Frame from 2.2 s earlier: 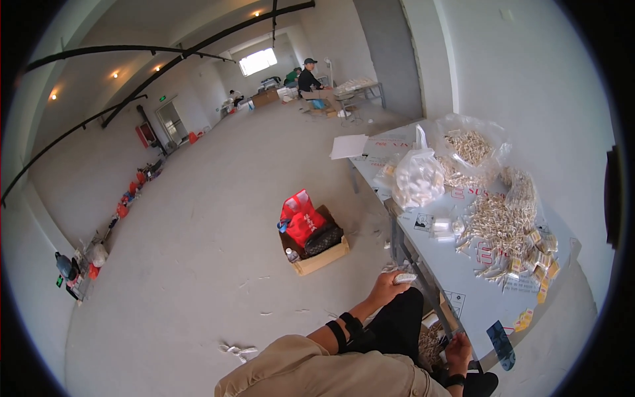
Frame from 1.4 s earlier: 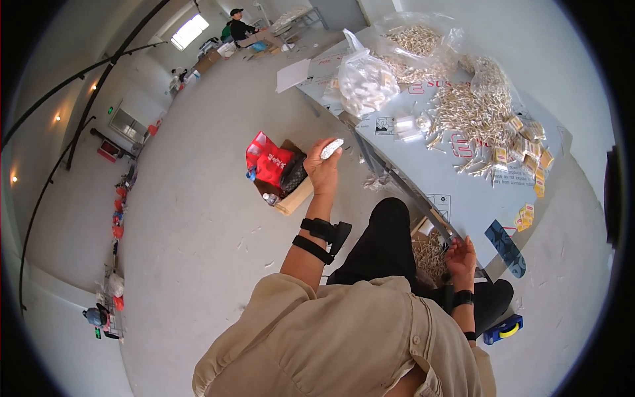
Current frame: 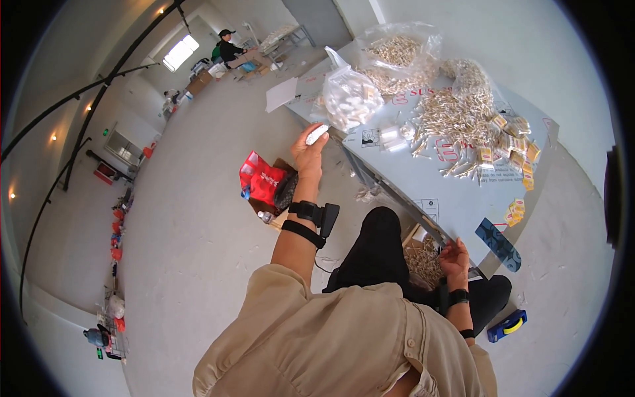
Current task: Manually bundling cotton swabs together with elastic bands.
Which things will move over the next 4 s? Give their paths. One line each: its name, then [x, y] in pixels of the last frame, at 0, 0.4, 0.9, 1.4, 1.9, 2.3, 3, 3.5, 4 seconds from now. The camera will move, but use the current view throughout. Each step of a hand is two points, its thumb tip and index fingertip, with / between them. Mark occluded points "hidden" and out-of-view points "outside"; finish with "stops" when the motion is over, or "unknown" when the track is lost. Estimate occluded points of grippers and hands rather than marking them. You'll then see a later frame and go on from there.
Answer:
small clear packet of cotton swabs: [316, 135] [318, 135] [319, 140] [337, 163] [368, 190] [389, 191] [283, 213] [249, 237] [189, 213]
left hand: [328, 135]/[320, 124] [329, 134]/[320, 124] [330, 138]/[323, 129] [346, 161]/[341, 154] [377, 191]/[376, 185] [399, 196]/[397, 189] [289, 207]/[287, 206] [242, 231]/[243, 232] [187, 207]/[185, 206]
right hand: [458, 238]/[455, 241] [458, 238]/[455, 241] [458, 238]/[455, 241] [458, 238]/[455, 241] [459, 238]/[454, 242] [449, 241]/[442, 243] [451, 236]/[445, 238] [481, 233]/[473, 232] [485, 229]/[478, 228]

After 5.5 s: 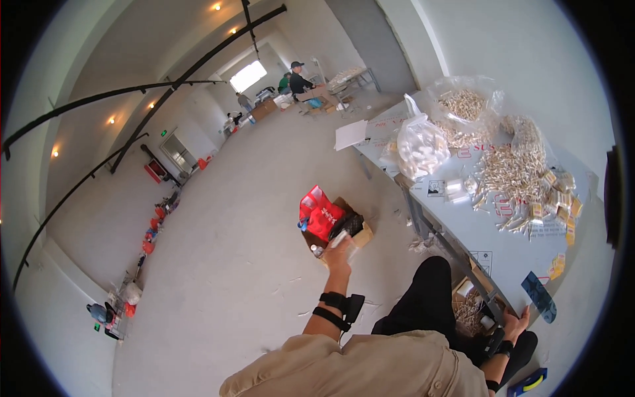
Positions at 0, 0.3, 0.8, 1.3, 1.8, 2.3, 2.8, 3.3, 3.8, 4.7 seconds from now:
small clear packet of cotton swabs: [342, 243] [369, 228] [345, 178] [337, 171] [314, 169] [296, 175] [293, 178] [292, 178] stops
left hand: [348, 238]/[343, 233] [377, 222]/[372, 215] [357, 175]/[349, 166] [349, 167]/[341, 158] [325, 164]/[317, 156] [305, 169]/[297, 162] [303, 173]/[295, 165] [301, 174]/[293, 165] [297, 172]/[290, 165] [297, 170]/[289, 165]

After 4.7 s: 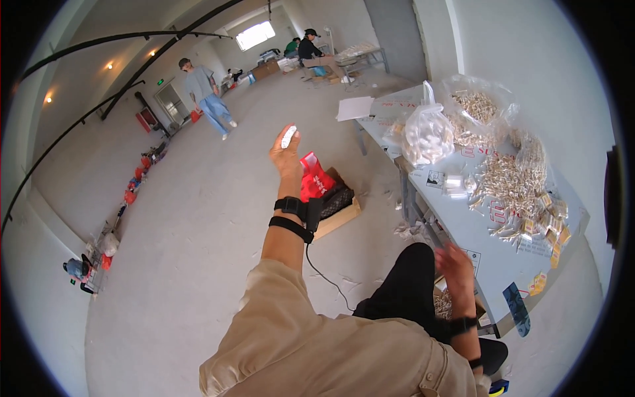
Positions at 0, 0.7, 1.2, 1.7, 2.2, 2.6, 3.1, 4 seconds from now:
small clear packet of cotton swabs: [289, 137] [278, 146] [257, 181] [261, 187] [254, 184] [254, 180] [246, 171] [243, 167]
left hand: [299, 132]/[291, 124] [295, 143]/[287, 132] [276, 173]/[268, 164] [281, 177]/[272, 168] [274, 171]/[265, 161] [273, 167]/[264, 156] [262, 158]/[251, 147] [263, 157]/[248, 143]
right hand: [453, 249]/[446, 243] [301, 145]/[299, 134] [274, 174]/[272, 168] [276, 179]/[276, 173] [270, 174]/[269, 167] [269, 169]/[268, 162] [253, 173]/[255, 157] [247, 172]/[251, 153]

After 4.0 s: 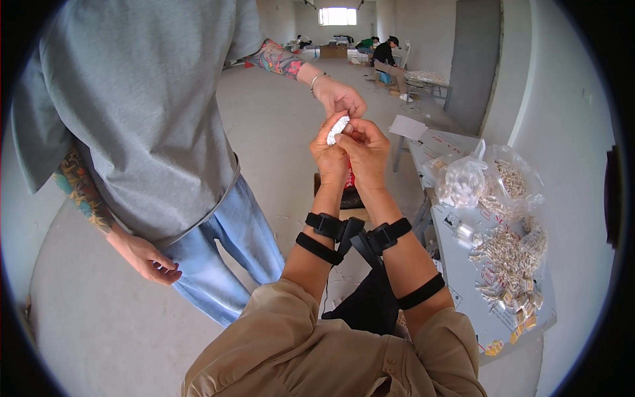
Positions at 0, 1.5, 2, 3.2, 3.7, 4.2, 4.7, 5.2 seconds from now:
small clear packet of cotton swabs: [338, 130] outside stops
left hand: [349, 131]/[344, 113] [379, 259]/[385, 247] [383, 305]/[394, 289] [382, 306]/[394, 289] unknown
right hand: [336, 136]/[346, 122] [432, 273]/[436, 267] [440, 327]/[462, 315] [440, 332]/[463, 317] [442, 328]/[461, 312] [439, 322]/[460, 308] [436, 330]/[461, 315] unknown

